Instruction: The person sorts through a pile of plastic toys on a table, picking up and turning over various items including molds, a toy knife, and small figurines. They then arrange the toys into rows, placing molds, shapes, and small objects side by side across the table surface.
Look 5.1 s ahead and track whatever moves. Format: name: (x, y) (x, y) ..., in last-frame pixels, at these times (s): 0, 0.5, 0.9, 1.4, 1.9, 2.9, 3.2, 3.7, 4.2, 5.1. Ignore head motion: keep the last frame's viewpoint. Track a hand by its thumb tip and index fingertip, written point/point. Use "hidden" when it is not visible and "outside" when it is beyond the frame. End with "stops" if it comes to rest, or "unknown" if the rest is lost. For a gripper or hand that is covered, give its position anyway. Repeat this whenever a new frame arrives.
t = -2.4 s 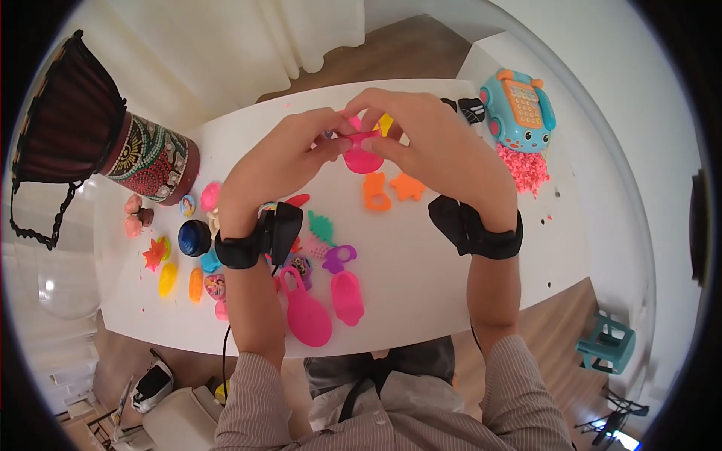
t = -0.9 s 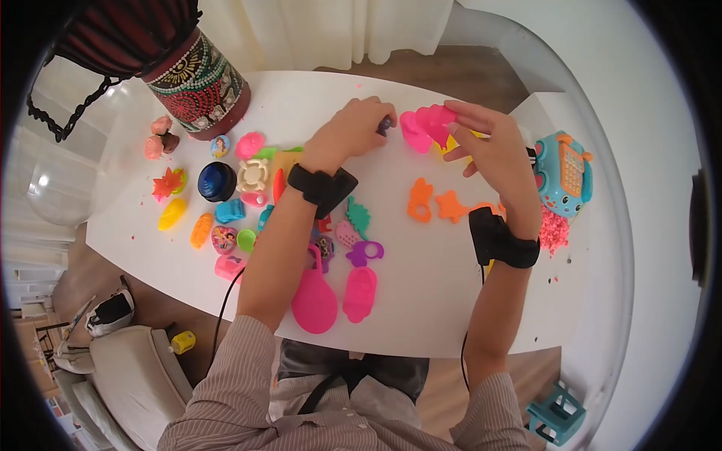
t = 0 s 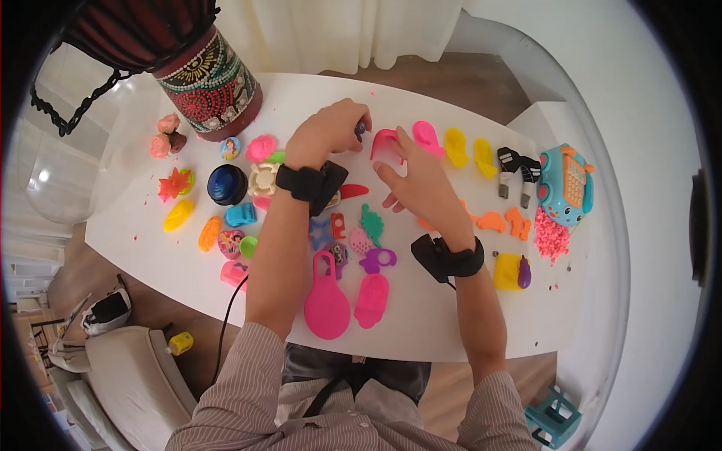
pink curved plastic scoop piece: (388, 147) (394, 147) (394, 147) (397, 158) (398, 174) (391, 143) (394, 141) (392, 141) (401, 136) (410, 138)
small dark purple figurine: (361, 129) (367, 129) (374, 134) (374, 132) (367, 133) (367, 129) (369, 132) (371, 135) (373, 135) (382, 132)
pink toy slipper: (426, 138) (428, 141) (432, 147) (438, 146) stops
right hand: (384, 166)/(397, 139) (435, 162)/(436, 139) (430, 164)/(434, 145) (413, 161)/(406, 138) (411, 170)/(398, 165) (415, 158)/(410, 148) (417, 153)/(410, 136) (405, 162)/(395, 150) (412, 159)/(405, 152) (382, 177)/(373, 158)

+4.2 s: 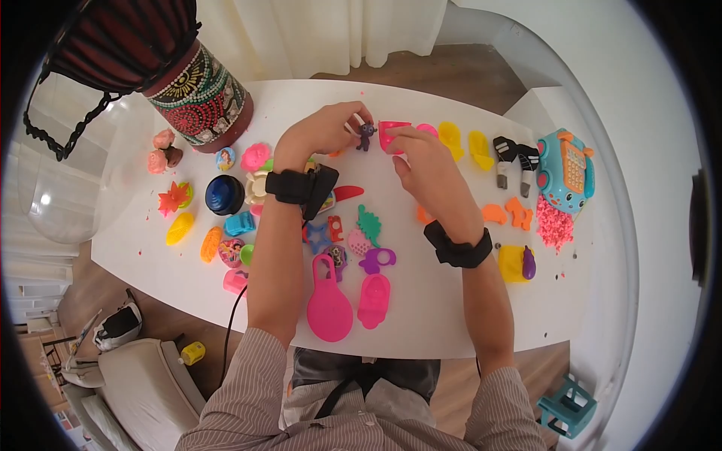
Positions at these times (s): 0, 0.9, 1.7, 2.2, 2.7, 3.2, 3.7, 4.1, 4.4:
pink curved plastic scoop piece: (393, 134) (401, 136) (401, 136) (401, 136) (401, 136) (349, 135) (345, 143) stops
small dark purple figurine: (365, 135) (373, 131) (369, 134) (335, 130) hidden hidden hidden (305, 134) (305, 134)
pink toy slipper: (373, 301) (373, 301) (373, 301) (373, 301) (382, 293) (440, 141) (428, 159) (391, 134) (396, 140)
left hand: (352, 140)/(367, 125) (346, 143)/(357, 124) (359, 149)/(363, 127) (322, 151)/(330, 122) (393, 134)/(406, 97) (338, 138)/(346, 117) (395, 129)/(393, 103) (387, 135)/(392, 113) (388, 139)/(400, 120)
right hand: (404, 156)/(397, 149) (375, 177)/(365, 159) (377, 172)/(375, 160) (375, 275)/(359, 269) (392, 264)/(388, 259) (464, 152)/(451, 143) (447, 146)/(437, 136) (462, 127)/(457, 112) (438, 161)/(436, 142)

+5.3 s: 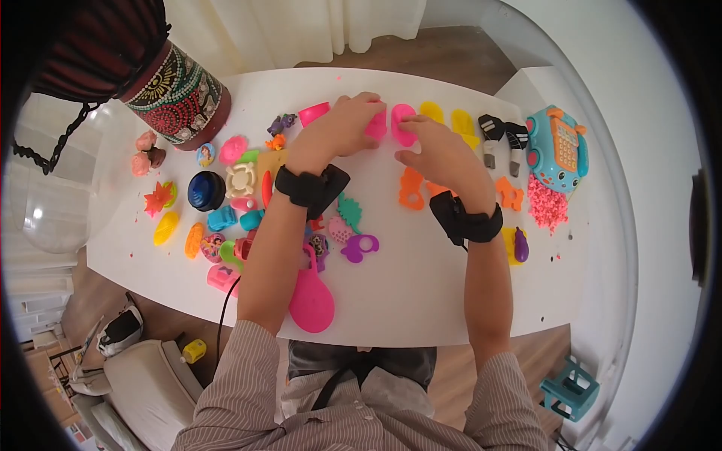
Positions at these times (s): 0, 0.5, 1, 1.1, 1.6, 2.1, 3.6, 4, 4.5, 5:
pink hairbrush: (311, 295) (311, 295) (311, 295) (311, 295) (321, 260) (370, 156) (299, 146) (241, 142) (242, 148) (226, 157)
left hand: (370, 143)/(384, 107) (369, 134)/(383, 103) (352, 92)/(368, 70) (349, 90)/(365, 70) (344, 85)/(358, 66) (365, 139)/(367, 133) (292, 123)/(299, 122) (227, 131)/(239, 114) (229, 137)/(239, 121) (274, 128)/(288, 95)
right hand: (402, 155)/(406, 125) (398, 148)/(403, 119) (352, 249)/(320, 238) (337, 264)/(302, 260) (350, 239)/(337, 222) (410, 151)/(421, 163) (348, 215)/(347, 188) (338, 210)/(334, 182) (324, 228)/(314, 199) (320, 251)/(304, 212)

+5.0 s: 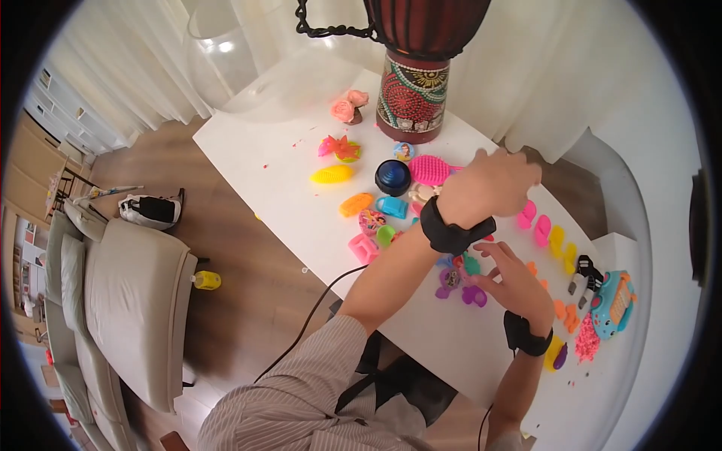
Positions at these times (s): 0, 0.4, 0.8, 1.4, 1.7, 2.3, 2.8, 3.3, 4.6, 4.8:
green dinosaur mold: (470, 265) (470, 265) (470, 265) (470, 265) (470, 265) (467, 256) (470, 255) (490, 255) (496, 272) (487, 269)
small brown wooden cube: (476, 212) (476, 212) (476, 212) (476, 212) (476, 212) (476, 212) (480, 213) (480, 211) (521, 215) (529, 219)
red toy knife: (484, 232) (484, 232) (484, 232) (484, 232) (484, 232) (484, 232) (484, 232) (484, 232) (484, 232) (471, 242)
purple elephant-shaped ring toy: (474, 295) (474, 295) (474, 295) (474, 295) (474, 295) (457, 275) (453, 284) stops
left hand: (510, 186)/(524, 173) (480, 203)/(494, 181) (490, 197)/(510, 175) (502, 195)/(511, 180) (494, 197)/(501, 178) (478, 194)/(494, 180) (472, 213)/(485, 204) (477, 210)/(485, 202) (513, 221)/(517, 215) (523, 226)/(525, 219)
right hand: (475, 280)/(479, 248) (517, 280)/(521, 251) (527, 277)/(530, 255) (546, 273)/(549, 252) (495, 289)/(503, 243) (468, 285)/(474, 234) (466, 266)/(475, 239) (488, 267)/(495, 240) (484, 265)/(487, 248) (481, 263)/(482, 246)

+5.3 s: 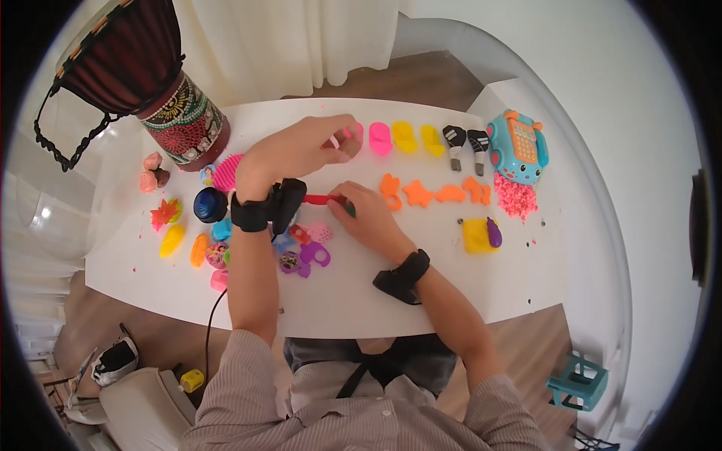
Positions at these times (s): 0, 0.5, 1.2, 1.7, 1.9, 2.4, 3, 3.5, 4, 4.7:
green dinosaur mold: (349, 207) hidden hidden (340, 226) (331, 233) (331, 233) (331, 233) (335, 218) (338, 220) (330, 259)
small brown wooden cube: (350, 147) (368, 173) (357, 168) (357, 169) (351, 164) (306, 152) (333, 179) (333, 179) hidden hidden
red toy knife: (316, 200) (322, 213) (318, 210) (311, 207) (309, 204) (296, 208) (297, 211) (313, 199) (315, 156) (362, 179)
left hand: (348, 156)/(353, 144) (372, 171)/(372, 168) (352, 177)/(361, 164) (350, 177)/(364, 163) (343, 173)/(356, 157) (304, 161)/(311, 150) (307, 170)/(313, 155) (310, 195)/(316, 182) (319, 147)/(332, 129) (359, 172)/(366, 161)
right hand: (335, 204)/(335, 199) (334, 221)/(336, 216) (331, 223)/(333, 214) (331, 224)/(332, 220) (329, 219)/(330, 220) (329, 214)/(323, 203) (330, 213)/(328, 205) (338, 208)/(338, 182) (327, 219)/(322, 208) (315, 266)/(309, 260)

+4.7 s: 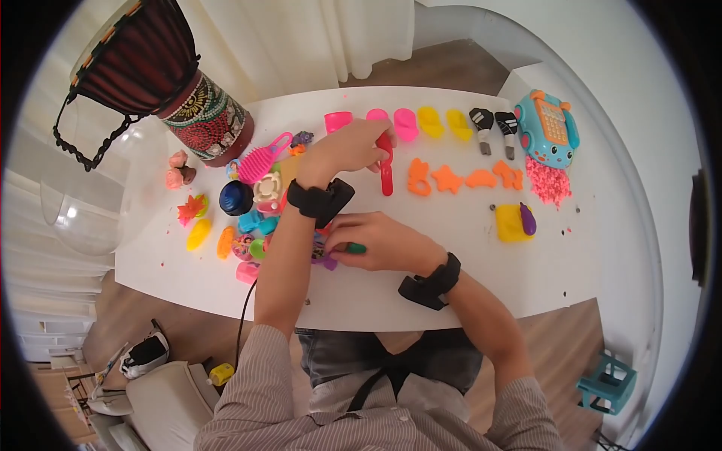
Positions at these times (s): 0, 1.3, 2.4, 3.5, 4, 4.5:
purple elephant-shaped ring toy: (342, 245) (342, 245) (342, 245) (342, 245) (336, 254) (328, 260)
left hand: (383, 157)/(390, 147) (278, 197)/(280, 176) (259, 161)/(257, 144) (303, 155)/(307, 150) (298, 144)/(302, 144) (297, 147)/(301, 145)
right hand: (340, 255)/(333, 248) (342, 242)/(330, 225) (342, 238)/(335, 228) (345, 222)/(336, 200) (337, 267)/(327, 243) (327, 271)/(313, 248)

